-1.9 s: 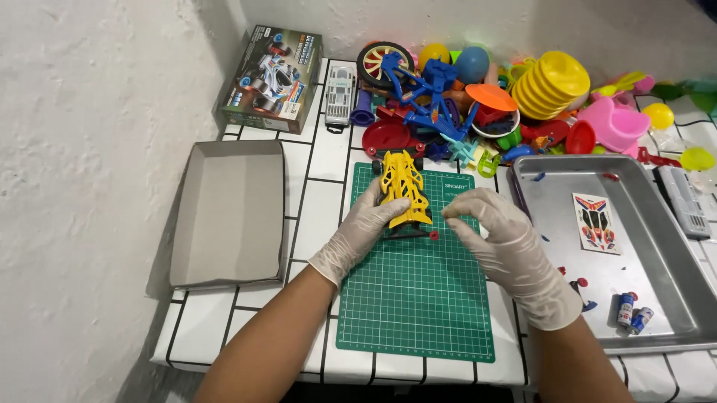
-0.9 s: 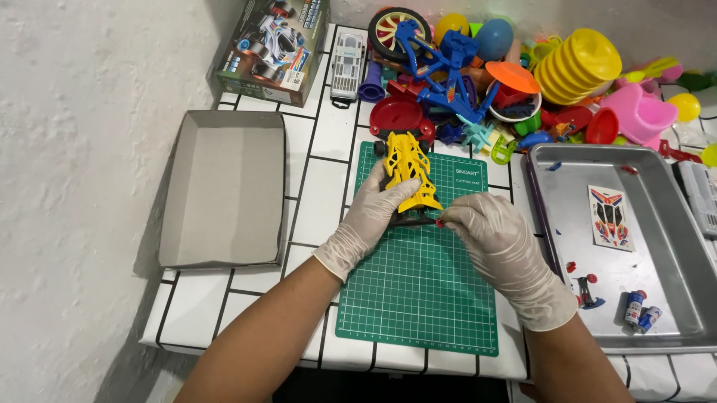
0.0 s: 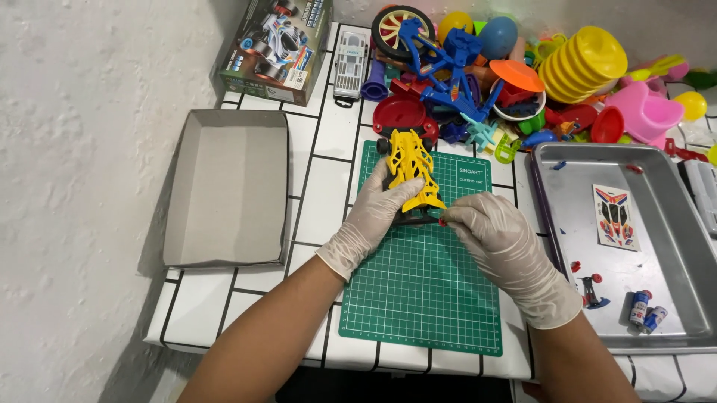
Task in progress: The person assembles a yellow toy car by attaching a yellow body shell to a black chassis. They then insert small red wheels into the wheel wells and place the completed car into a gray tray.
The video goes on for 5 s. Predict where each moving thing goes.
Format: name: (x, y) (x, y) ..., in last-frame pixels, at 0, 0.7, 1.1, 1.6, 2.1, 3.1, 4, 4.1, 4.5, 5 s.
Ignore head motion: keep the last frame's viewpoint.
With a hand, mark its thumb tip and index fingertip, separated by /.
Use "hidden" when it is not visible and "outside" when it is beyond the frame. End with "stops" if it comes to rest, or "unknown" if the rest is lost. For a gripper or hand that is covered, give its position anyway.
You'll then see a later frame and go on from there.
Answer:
left hand: (432, 182)/(415, 159) (435, 184)/(416, 161) (436, 184)/(418, 161) (431, 182)/(414, 158) (434, 185)/(418, 160) (428, 181)/(413, 158) (436, 181)/(417, 157) (432, 180)/(416, 156) (418, 177)/(412, 154) (408, 174)/(411, 155)
right hand: (449, 218)/(446, 217) (449, 223)/(447, 219) (449, 224)/(447, 220) (458, 223)/(454, 212) (446, 224)/(442, 219) (447, 221)/(443, 216) (457, 216)/(453, 199) (483, 220)/(485, 200) (675, 283)/(664, 276) (652, 289)/(644, 297)

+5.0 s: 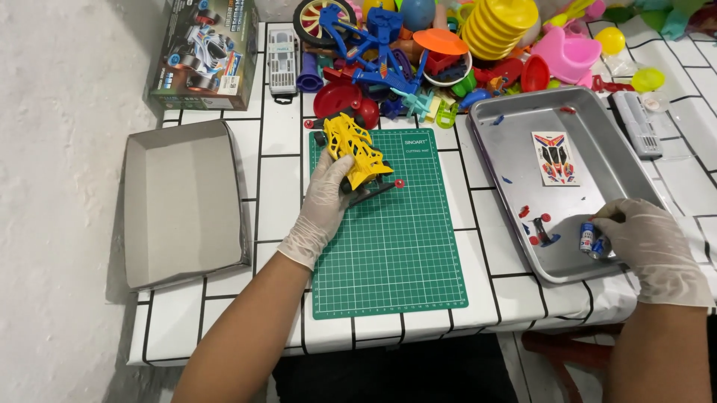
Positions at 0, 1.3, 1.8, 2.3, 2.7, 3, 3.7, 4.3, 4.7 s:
left hand: (348, 157)/(350, 138) (364, 161)/(355, 143) (365, 159)/(357, 147) (367, 159)/(358, 148) (363, 158)/(353, 143) (359, 156)/(347, 139) (362, 155)/(349, 139) (367, 159)/(353, 142) (369, 158)/(354, 142)
right hand: (598, 219)/(594, 227) (372, 206)/(372, 189) (370, 209)/(369, 191) (370, 209)/(369, 195) (367, 215)/(375, 203) (365, 217)/(372, 175) (367, 208)/(374, 174) (370, 208)/(375, 182) (369, 207)/(371, 190)

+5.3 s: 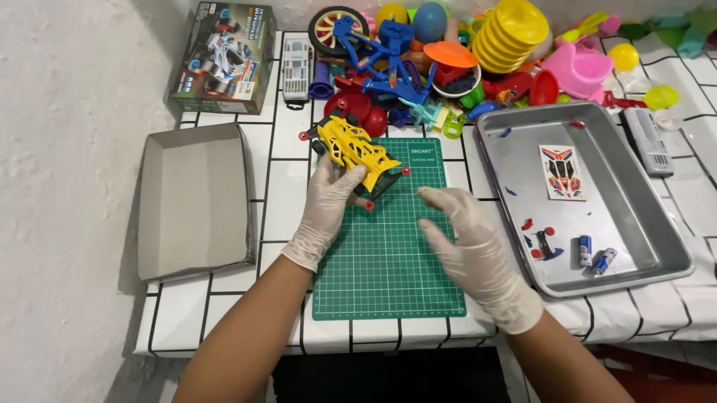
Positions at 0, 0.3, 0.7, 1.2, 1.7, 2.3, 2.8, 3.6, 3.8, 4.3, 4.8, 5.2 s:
yellow toy car: (353, 152) (359, 155) (357, 154) (361, 156) (367, 158) stops
small red roller wheel: (369, 206) (369, 210) (369, 209) (373, 210) (380, 210) stops
left hand: (368, 165)/(355, 148) (365, 170)/(358, 146) (365, 169)/(359, 146) (368, 171)/(362, 149) (370, 172)/(367, 150) (374, 171)/(359, 145) (377, 171)/(355, 146) stops
right hand: (420, 219)/(419, 190) (600, 203)/(595, 192) (593, 216)/(589, 213) (584, 193)/(582, 191) (445, 184)/(444, 183) (392, 207)/(393, 203) (390, 208)/(389, 206) (390, 208)/(387, 205) (388, 207)/(387, 205) (390, 207)/(391, 207) (388, 208)/(391, 209) (389, 212)/(388, 204)

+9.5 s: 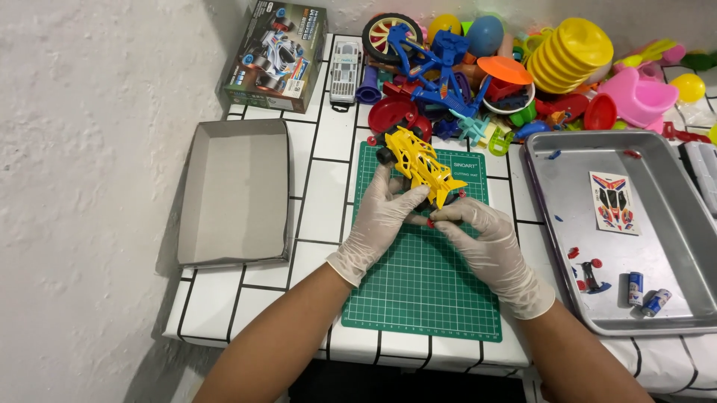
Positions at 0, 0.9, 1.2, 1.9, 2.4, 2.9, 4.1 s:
yellow toy car: (421, 166) (419, 168) (418, 167) (421, 176) (439, 195) (435, 203) (256, 169)
small red roller wheel: (431, 224) (431, 222) (427, 225) (414, 236) (415, 251) (398, 251) (228, 230)
left hand: (430, 185)/(406, 149) (431, 185)/(407, 151) (422, 185)/(403, 150) (419, 189)/(418, 165) (429, 203)/(446, 182) (424, 201)/(462, 197) (260, 174)/(251, 162)
right hand: (432, 222)/(431, 216) (430, 225)/(432, 214) (498, 245)/(500, 224) (647, 286)/(636, 263) (540, 264)/(549, 227) (472, 248)/(471, 220) (281, 198)/(273, 169)

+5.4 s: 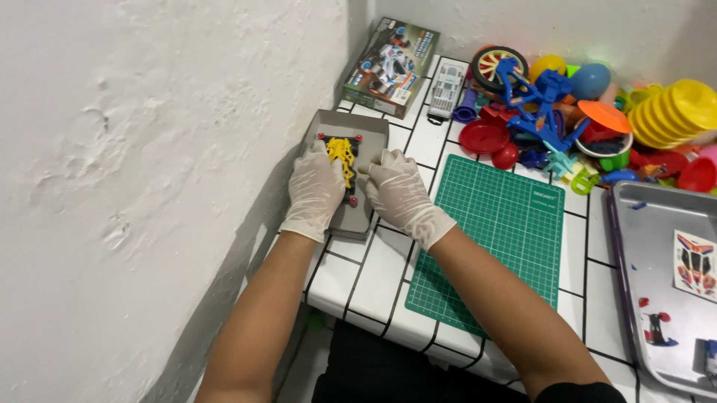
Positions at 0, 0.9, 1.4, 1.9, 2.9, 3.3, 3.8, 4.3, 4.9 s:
sticker sheet: (696, 265) (696, 265) (699, 260) (709, 259) (497, 186) (372, 162) (355, 171) (368, 182) (368, 182)
left hand: (338, 161)/(319, 145) (668, 296)/(696, 244) (669, 274)/(689, 271) (653, 273)/(683, 277) (468, 207)/(456, 169) (354, 167)/(354, 154) (340, 171)/(337, 163) (312, 193)/(295, 167) (311, 216)/(311, 191)
right hand: (367, 184)/(366, 181) (707, 284)/outside (699, 280)/outside outside (504, 200)/(503, 204) (385, 177)/(392, 166) (369, 184)/(377, 168) (369, 204)/(380, 203) (395, 222)/(397, 217)

